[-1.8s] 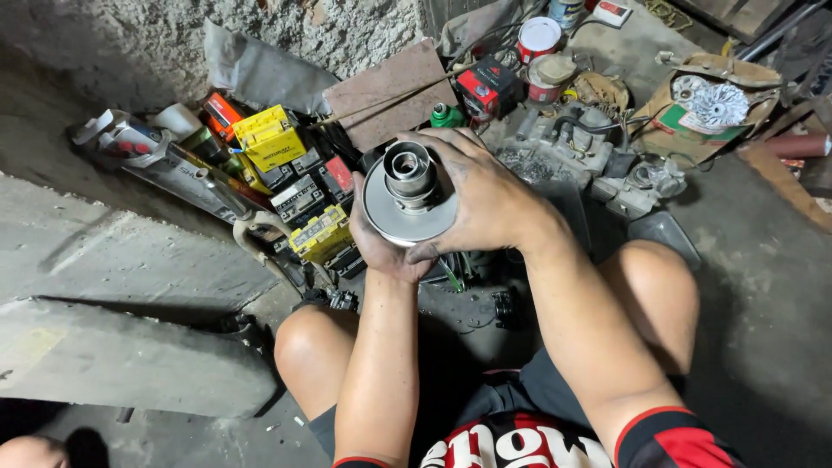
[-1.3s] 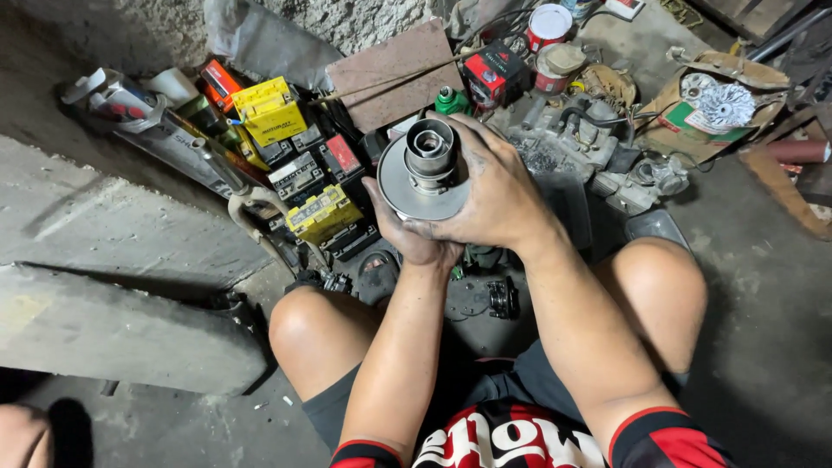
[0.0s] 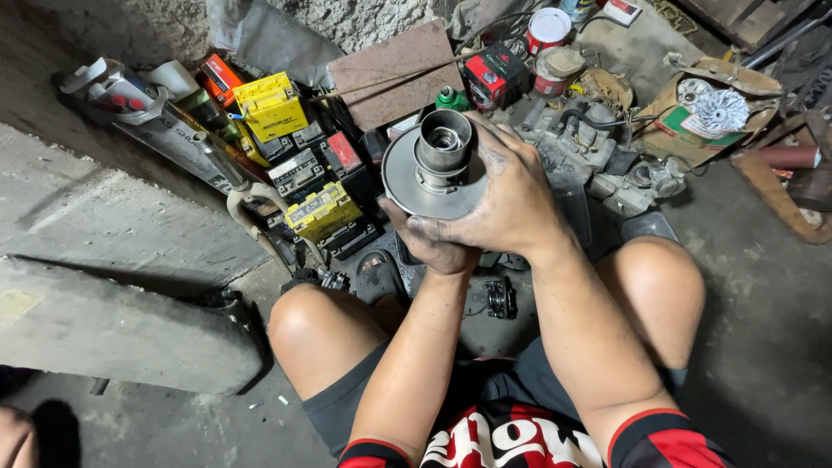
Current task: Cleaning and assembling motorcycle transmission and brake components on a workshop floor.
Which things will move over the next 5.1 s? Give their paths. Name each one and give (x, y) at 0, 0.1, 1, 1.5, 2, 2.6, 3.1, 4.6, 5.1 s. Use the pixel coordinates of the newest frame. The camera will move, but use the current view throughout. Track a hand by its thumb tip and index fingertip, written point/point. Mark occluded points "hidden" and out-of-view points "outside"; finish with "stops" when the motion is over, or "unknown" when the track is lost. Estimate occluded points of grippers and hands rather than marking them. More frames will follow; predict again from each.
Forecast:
silver metal CVT pulley assembly: (435, 170) (445, 172) (414, 178) (414, 172) (418, 172) (435, 169) (431, 175) (434, 190) (482, 252)
left hand: (387, 208)/(413, 153) (375, 203)/(415, 148) (343, 161)/(398, 134) (354, 165)/(388, 142) (363, 167)/(396, 139) (380, 169)/(410, 129) (378, 177)/(404, 137) (379, 162)/(438, 140) (434, 186)/(482, 199)
right hand: (405, 225)/(439, 122) (419, 224)/(450, 117) (442, 184)/(448, 172) (450, 165)/(443, 158) (462, 170)/(458, 163) (467, 179)/(477, 149) (462, 179)/(476, 149) (489, 144)/(482, 139) (473, 163)/(470, 164)

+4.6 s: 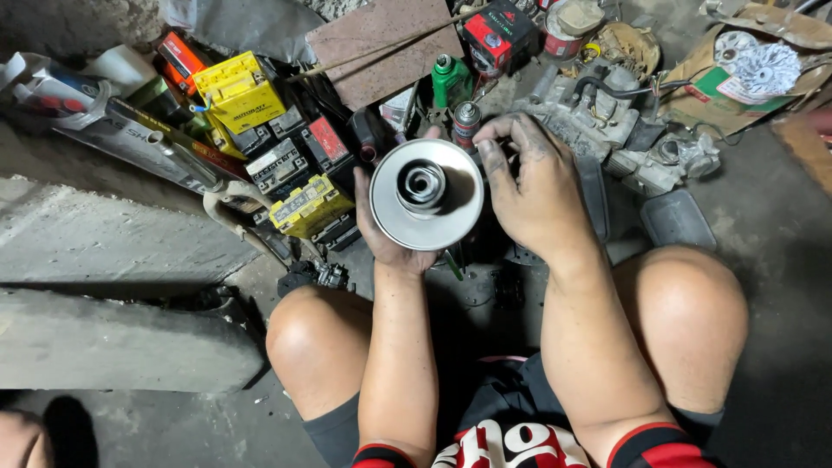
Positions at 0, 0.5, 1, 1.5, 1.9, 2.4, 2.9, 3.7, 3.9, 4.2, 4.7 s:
silver metal CVT pulley assembly: (425, 194) (483, 255) (493, 262) (494, 208) (481, 201) (415, 181) stops
left hand: (359, 166)/(426, 134) (426, 183)/(480, 195) (431, 174)/(488, 189) (407, 187)/(486, 176) (414, 182)/(465, 142) (349, 185)/(393, 143) (351, 195)/(384, 141) stops
right hand: (486, 148)/(477, 142) (468, 170)/(464, 172) (458, 182)/(456, 177) (533, 129)/(529, 128) (530, 124)/(524, 127) (453, 190)/(455, 170) (447, 192)/(463, 176) (453, 195)/(469, 168) (449, 199)/(471, 169) (453, 194)/(475, 165) (449, 196)/(469, 169)

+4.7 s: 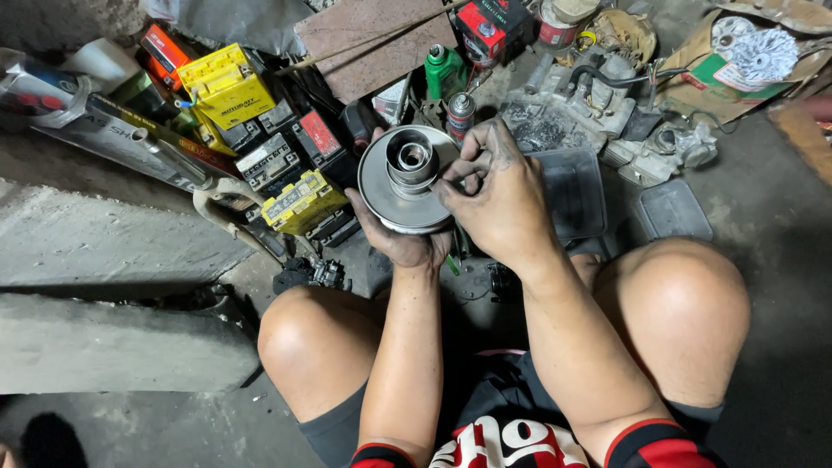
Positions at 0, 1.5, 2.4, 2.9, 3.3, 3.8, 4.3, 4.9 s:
silver metal CVT pulley assembly: (410, 178) (410, 179) (410, 180) (415, 186) (411, 207) (431, 206) (406, 196) (409, 183)
left hand: (344, 192)/(371, 136) (348, 195)/(372, 137) (344, 185)/(382, 132) (345, 182)/(395, 134) (333, 184)/(379, 139) (337, 178)/(376, 137) (337, 178)/(372, 141) (341, 176)/(368, 144)
right hand: (445, 189)/(465, 161) (443, 184)/(454, 157) (435, 186)/(460, 164) (434, 205)/(452, 176) (462, 195)/(457, 166) (471, 203)/(459, 185) (472, 156)/(462, 142) (473, 150)/(473, 145)

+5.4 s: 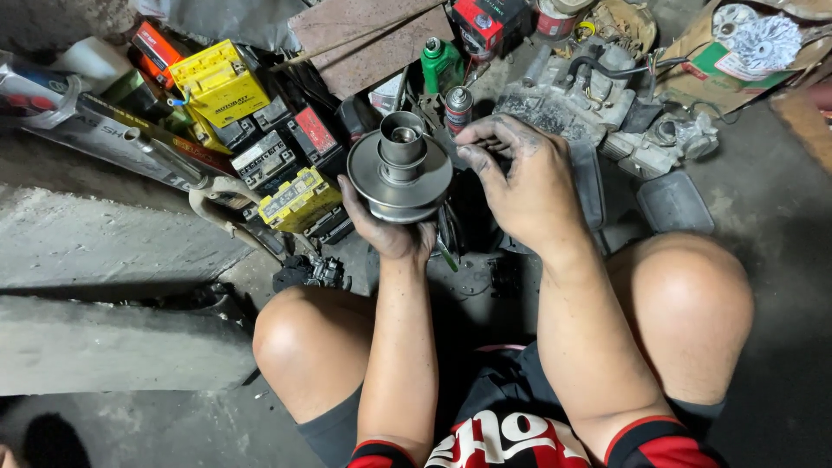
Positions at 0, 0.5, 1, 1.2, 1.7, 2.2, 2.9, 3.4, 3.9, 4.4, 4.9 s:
silver metal CVT pulley assembly: (400, 169) (402, 177) (408, 207) (408, 221) (418, 222) (426, 218) (438, 217) (435, 212) (431, 202) (421, 183) (433, 184)
left hand: (338, 180)/(357, 142) (330, 179)/(379, 127) (347, 169)/(416, 125) (347, 165)/(425, 128) (354, 164)/(437, 135) (370, 175)/(439, 143) (372, 170)/(452, 138) (367, 169)/(447, 138) (368, 172)/(430, 133) (355, 175)/(403, 128) (362, 178)/(408, 131)
right hand: (464, 147)/(459, 141) (459, 153)/(455, 152) (442, 186)/(441, 175) (435, 206)/(435, 195) (448, 212)/(447, 196) (459, 215)/(440, 172) (474, 207)/(460, 169) (474, 205)/(457, 164) (482, 199)/(448, 147) (444, 220)/(430, 135) (453, 201)/(450, 132)

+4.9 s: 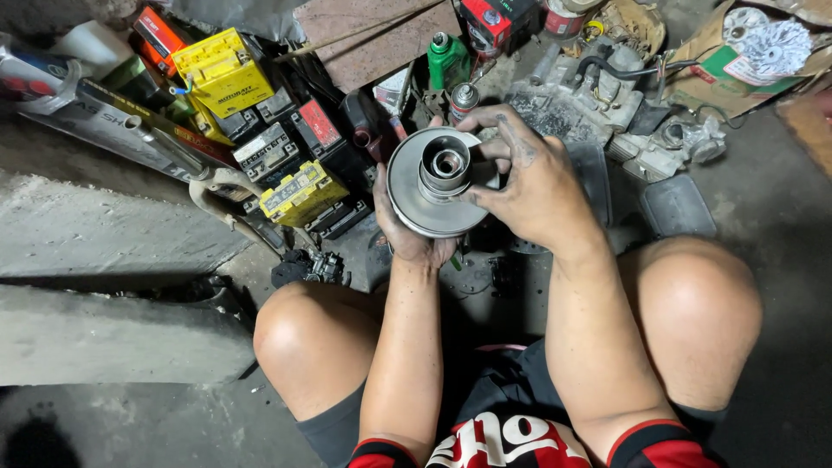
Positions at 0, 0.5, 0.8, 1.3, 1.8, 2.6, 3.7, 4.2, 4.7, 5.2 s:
silver metal CVT pulley assembly: (441, 179) (430, 171) (432, 171) (429, 171) (439, 176) (430, 183) (452, 166) (449, 166) (451, 165) (457, 164)
left hand: (368, 172)/(415, 125) (360, 176)/(396, 125) (365, 175)/(397, 127) (352, 172)/(390, 130) (380, 179)/(397, 127) (362, 177)/(391, 119) (416, 164)/(419, 143) (430, 165)/(422, 144) (444, 167)/(429, 150) (447, 166)/(438, 147)
right hand: (462, 197)/(461, 126) (441, 202)/(445, 117) (441, 187)/(442, 112) (459, 149)/(471, 145) (433, 185)/(439, 127) (465, 157)/(458, 143) (486, 132)/(487, 159) (481, 140)/(481, 142) (489, 144)/(486, 131) (476, 137)/(490, 120)

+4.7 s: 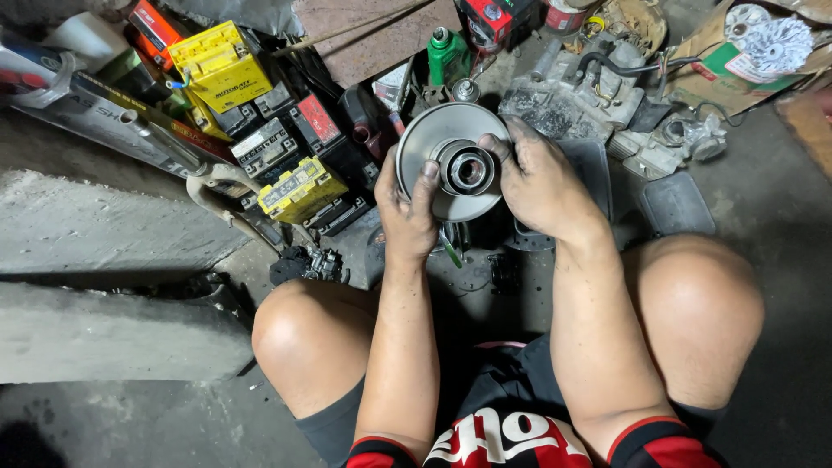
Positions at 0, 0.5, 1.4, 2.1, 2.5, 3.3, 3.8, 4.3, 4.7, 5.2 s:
silver metal CVT pulley assembly: (455, 162) (461, 161) (455, 159) (451, 159) (452, 160) (455, 146) (429, 164) (435, 173) (443, 171) (450, 169)
left hand: (448, 164)/(433, 147) (452, 164)/(442, 143) (432, 144)/(423, 136) (426, 148)/(421, 159) (429, 147)/(425, 163) (439, 162)/(375, 124) (387, 165)/(419, 144) (417, 191)/(416, 137) (429, 207)/(402, 118) (442, 206)/(394, 120)
right hand: (494, 142)/(491, 128) (480, 134)/(494, 116) (468, 135)/(482, 128) (462, 140)/(471, 124) (459, 144)/(468, 131) (467, 132)/(479, 125) (457, 170)/(450, 136) (432, 233)/(442, 106) (438, 232)/(444, 111) (452, 218)/(462, 103)

